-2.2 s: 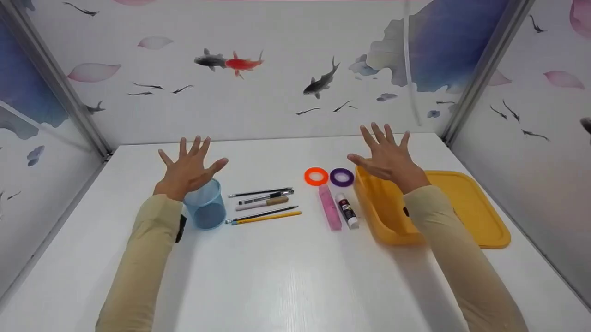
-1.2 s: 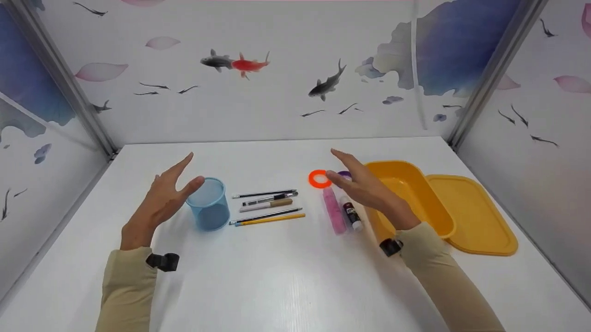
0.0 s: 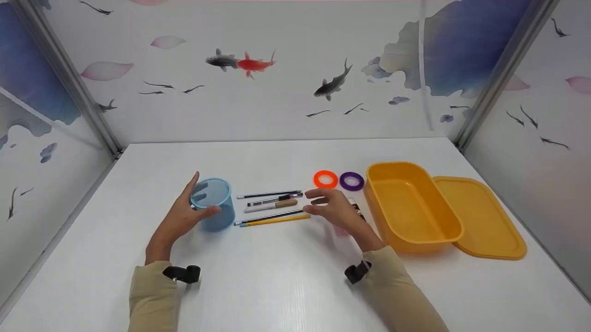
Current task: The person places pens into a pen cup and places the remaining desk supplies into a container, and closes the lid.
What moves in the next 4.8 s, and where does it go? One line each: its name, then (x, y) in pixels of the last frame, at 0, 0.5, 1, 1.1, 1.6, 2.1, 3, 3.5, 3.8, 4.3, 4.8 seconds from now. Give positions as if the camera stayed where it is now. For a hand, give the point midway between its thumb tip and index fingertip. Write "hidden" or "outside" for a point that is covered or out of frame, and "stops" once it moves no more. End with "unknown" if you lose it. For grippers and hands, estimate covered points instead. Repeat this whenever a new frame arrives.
yellow pencil: (276, 221) (276, 221) (276, 221) (275, 220) (275, 220) (274, 223) (280, 209) (277, 182) (266, 170) (238, 176) (226, 186)
right hand: (309, 203) (307, 213) (310, 217) (310, 217) (310, 219) (309, 221) (309, 191) (307, 166) (299, 155) (268, 157) (248, 168)

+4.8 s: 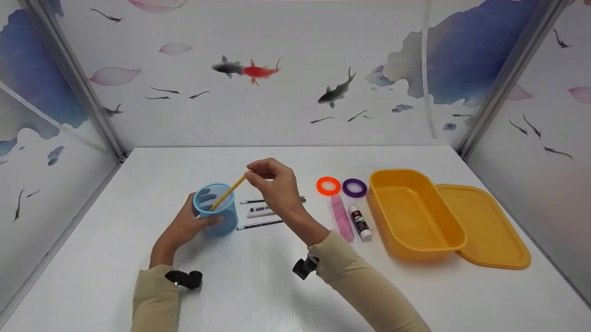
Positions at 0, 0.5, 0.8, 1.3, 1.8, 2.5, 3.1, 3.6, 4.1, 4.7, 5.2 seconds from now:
black striped pencil: (268, 223) (268, 223) (268, 223) (268, 223) (268, 223) (268, 223) (268, 223) (268, 223) (274, 223) (273, 217) (269, 210)
right hand: (253, 173) (243, 186) (240, 190) (254, 188) (287, 183) (302, 192) (303, 206) (304, 212) (306, 216) (306, 209) (301, 190)

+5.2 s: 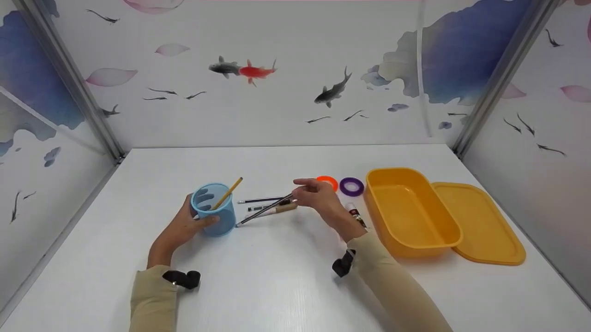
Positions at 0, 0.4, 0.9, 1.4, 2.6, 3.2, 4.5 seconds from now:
black striped pencil: (266, 208) (265, 204) (257, 186) (239, 187) (227, 198) stops
right hand: (298, 189) (299, 181) (296, 166) (271, 166) (242, 187) (260, 189) (292, 194)

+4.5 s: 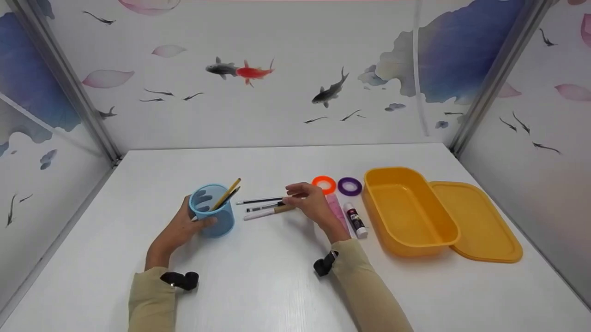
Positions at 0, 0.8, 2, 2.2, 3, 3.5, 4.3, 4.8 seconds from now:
white marker with gold cap: (270, 212) (269, 215) (268, 213) (266, 209) (262, 210) (266, 209) (249, 189) (238, 189)
right hand: (291, 195) (296, 203) (294, 207) (293, 208) (288, 206) (283, 192) (279, 173) (267, 171)

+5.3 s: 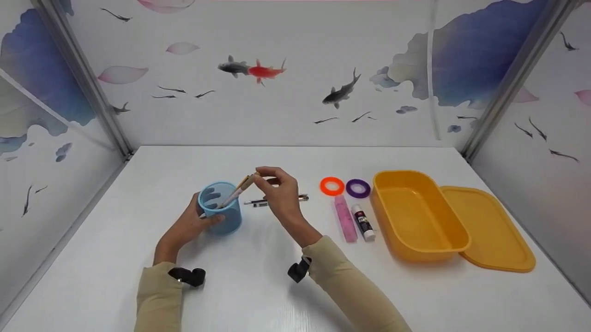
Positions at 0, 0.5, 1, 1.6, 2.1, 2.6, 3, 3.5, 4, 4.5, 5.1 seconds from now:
black and clear gel pen: (263, 205) (263, 205) (263, 205) (263, 205) (263, 205) (263, 205) (263, 205) (283, 204) (284, 204) (283, 202) (279, 200)
right hand: (260, 175) (250, 184) (247, 189) (275, 178) (290, 178) (300, 185) (306, 191) (307, 198) (307, 203) (306, 205) (301, 193)

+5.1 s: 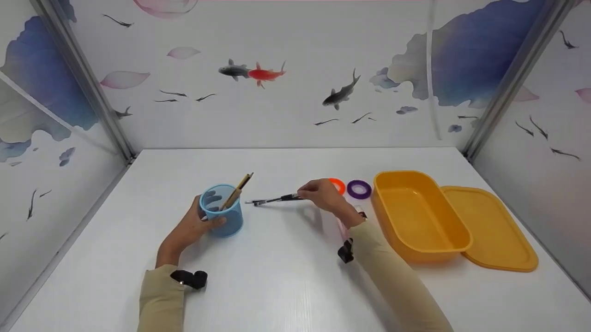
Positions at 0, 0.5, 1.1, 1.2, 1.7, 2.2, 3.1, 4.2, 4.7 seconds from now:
black and clear gel pen: (278, 199) (283, 206) (280, 203) (278, 203) (258, 193) (244, 188) (236, 197) stops
right hand: (302, 194) (299, 181) (297, 173) (295, 173) (282, 166) (269, 164) (253, 181) (258, 187) (283, 175)

